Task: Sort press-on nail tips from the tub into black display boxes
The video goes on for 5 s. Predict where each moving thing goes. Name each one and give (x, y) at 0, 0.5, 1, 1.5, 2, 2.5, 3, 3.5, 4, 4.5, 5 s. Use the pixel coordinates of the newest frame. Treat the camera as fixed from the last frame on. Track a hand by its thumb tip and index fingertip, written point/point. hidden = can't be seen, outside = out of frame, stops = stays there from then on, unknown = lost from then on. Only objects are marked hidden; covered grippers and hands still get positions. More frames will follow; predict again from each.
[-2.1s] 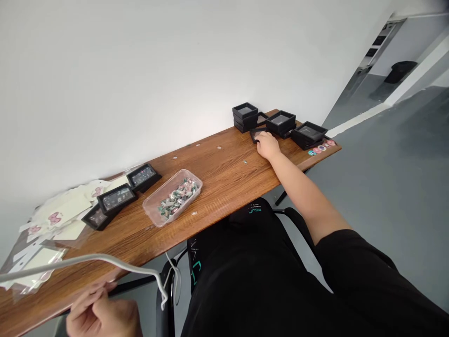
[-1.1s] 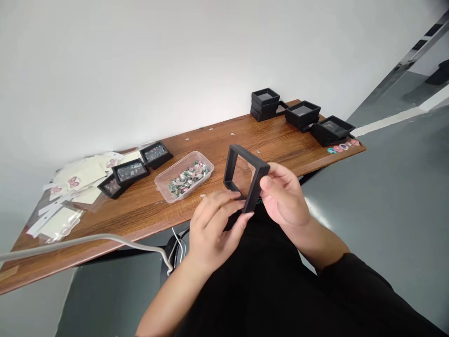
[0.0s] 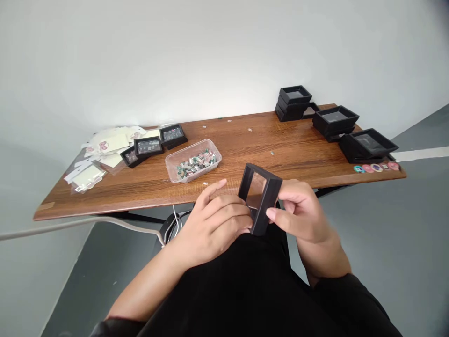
black hinged display box: (259, 197) (247, 197) (254, 195) (245, 196) (246, 197) (238, 195) (229, 193) (223, 196) (229, 199) (229, 202) (230, 209)
left hand: (247, 224)/(250, 224) (243, 220)/(245, 222) (247, 223)/(248, 220) (237, 220)/(240, 217) (237, 222)/(236, 214) (238, 219)/(228, 218) (228, 220)/(228, 211) (222, 217)/(219, 212) (226, 225)/(225, 218) (231, 232)/(229, 230) (235, 241)/(235, 238)
right hand: (264, 211)/(278, 222) (256, 205)/(264, 216) (256, 207)/(266, 215) (245, 219)/(253, 228) (236, 217)/(256, 223) (237, 217)/(251, 225) (227, 215)/(235, 223) (220, 215)/(232, 222) (229, 209)/(236, 219) (234, 212)/(242, 222) (239, 230)/(250, 234)

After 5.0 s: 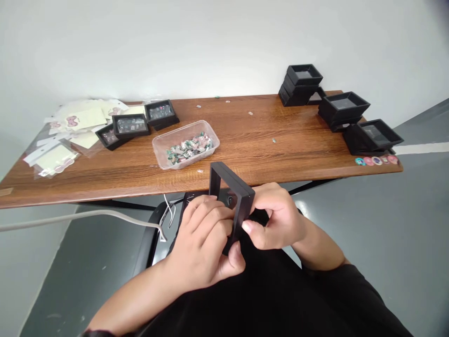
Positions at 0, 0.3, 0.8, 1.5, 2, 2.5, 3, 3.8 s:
black hinged display box: (231, 201) (229, 206) (239, 206) (228, 186) (231, 167) (248, 163) (252, 158) (251, 157)
left hand: (236, 237)/(235, 234) (238, 246)/(234, 243) (231, 253)/(220, 249) (192, 197)/(193, 202) (202, 166)/(201, 174) (233, 162)/(231, 154) (233, 161)/(234, 158) (228, 166)/(232, 151)
right hand: (242, 227)/(254, 231) (243, 234)/(257, 239) (256, 226)/(267, 237) (262, 214)/(263, 222) (256, 179)/(252, 190) (262, 178)/(260, 183) (264, 174)/(260, 179) (259, 173)/(261, 173)

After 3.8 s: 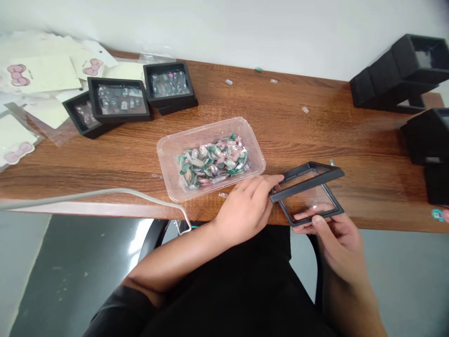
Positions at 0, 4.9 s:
black hinged display box: (307, 192) (294, 158)
left hand: (269, 198)/(283, 181) (326, 234)/(325, 241)
right hand: (313, 217)/(310, 212) (315, 248)/(339, 230)

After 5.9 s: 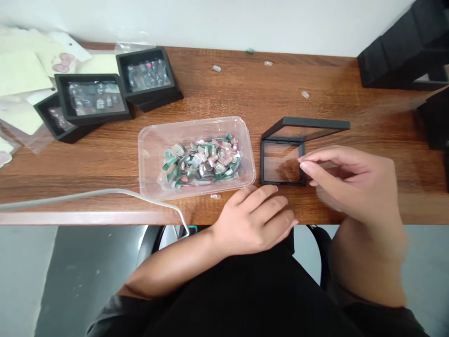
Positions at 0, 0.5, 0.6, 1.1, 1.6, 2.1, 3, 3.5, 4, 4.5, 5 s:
translucent pink nail tip: (300, 160) (270, 160) (270, 159) (271, 157) hidden hidden (275, 160) stops
translucent pink nail tip: hidden hidden hidden hidden hidden (212, 165) (266, 163) (294, 163) (286, 164) (283, 159) (281, 159)
left hand: (295, 222)/(292, 210) (286, 221)/(292, 205) (287, 221)/(291, 205) (286, 219)/(291, 205) (287, 221)/(278, 216) (288, 226)/(290, 209) (286, 219)/(291, 208) (287, 218)/(294, 208) (287, 220)/(292, 209) (287, 221)/(293, 210) (285, 231)/(291, 213)
right hand: (300, 165)/(301, 164) (273, 160)/(272, 168) (274, 159)/(273, 165) (275, 162)/(277, 160) (211, 162)/(234, 166) (214, 166)/(226, 174) (299, 165)/(283, 165) (308, 162)/(298, 161) (295, 167)/(291, 163) (287, 163)/(283, 162) (300, 170)/(297, 163)

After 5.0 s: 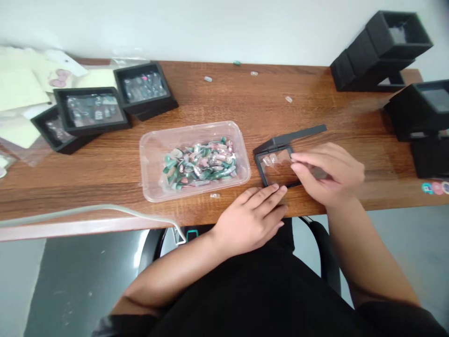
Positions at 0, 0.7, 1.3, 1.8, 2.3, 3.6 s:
pale glossy nail tip: hidden hidden (209, 164) (220, 147) hidden (305, 169)
left hand: (282, 224)/(286, 207) (270, 232)/(278, 208) (265, 229)/(277, 208) (265, 230)/(278, 209) (264, 227)/(279, 209) (267, 220)/(278, 196)
right hand: (290, 166)/(286, 160) (230, 157)/(224, 160) (214, 167)/(218, 163) (225, 153)/(222, 152) (271, 206)/(263, 202) (304, 174)/(302, 173)

